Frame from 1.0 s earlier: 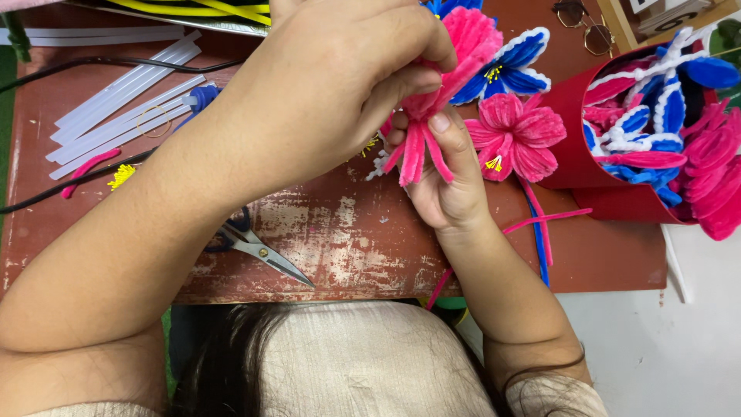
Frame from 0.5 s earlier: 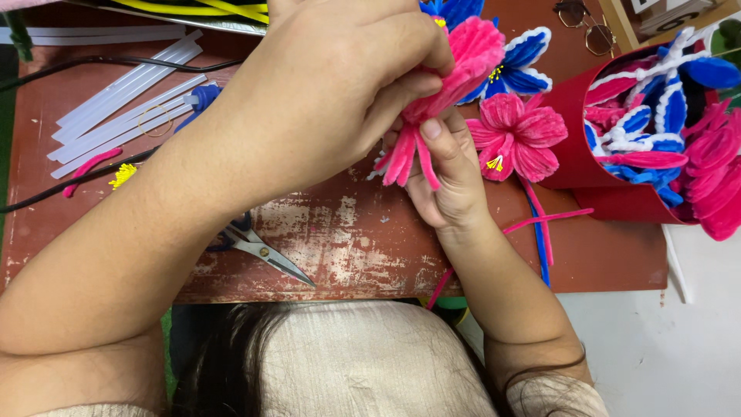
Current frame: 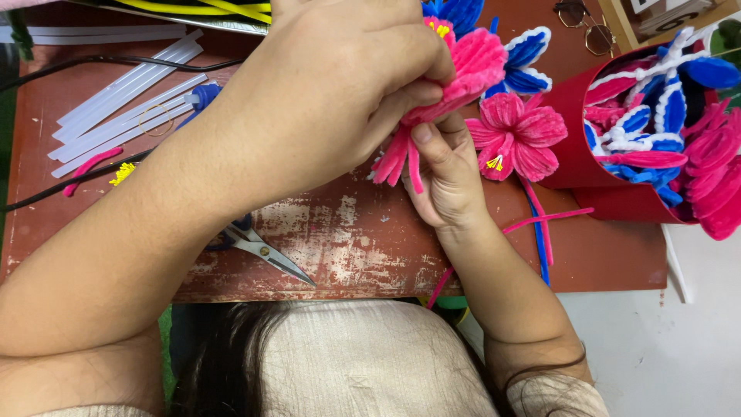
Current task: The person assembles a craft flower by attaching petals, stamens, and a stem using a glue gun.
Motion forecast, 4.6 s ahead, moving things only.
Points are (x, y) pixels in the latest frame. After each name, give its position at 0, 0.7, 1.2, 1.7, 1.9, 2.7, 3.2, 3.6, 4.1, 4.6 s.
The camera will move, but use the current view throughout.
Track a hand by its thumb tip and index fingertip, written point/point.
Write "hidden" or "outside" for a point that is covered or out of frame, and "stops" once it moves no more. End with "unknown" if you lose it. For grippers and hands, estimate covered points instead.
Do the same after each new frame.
large pink pipe-cleaner flower: (449, 81) (450, 81) (448, 84) (454, 88) (458, 94) (452, 113) (444, 153) (440, 155) (433, 97) (431, 94)
left hand: (428, 81)/(422, 89) (434, 94)/(427, 101) (443, 92)/(423, 106) (440, 112)/(428, 119) (441, 118)/(455, 121) (421, 155)/(420, 149) (423, 192)/(390, 135) (355, 175)/(410, 141) (403, 109)/(413, 70) (436, 81)/(421, 61)
right hand: (419, 130)/(421, 94) (423, 133)/(422, 100) (423, 138)/(416, 117) (414, 139)/(423, 123) (417, 137)/(425, 119) (423, 140)/(425, 125) (417, 151)/(418, 134) (410, 144)/(408, 114) (410, 147)/(404, 113) (413, 134)/(398, 109)

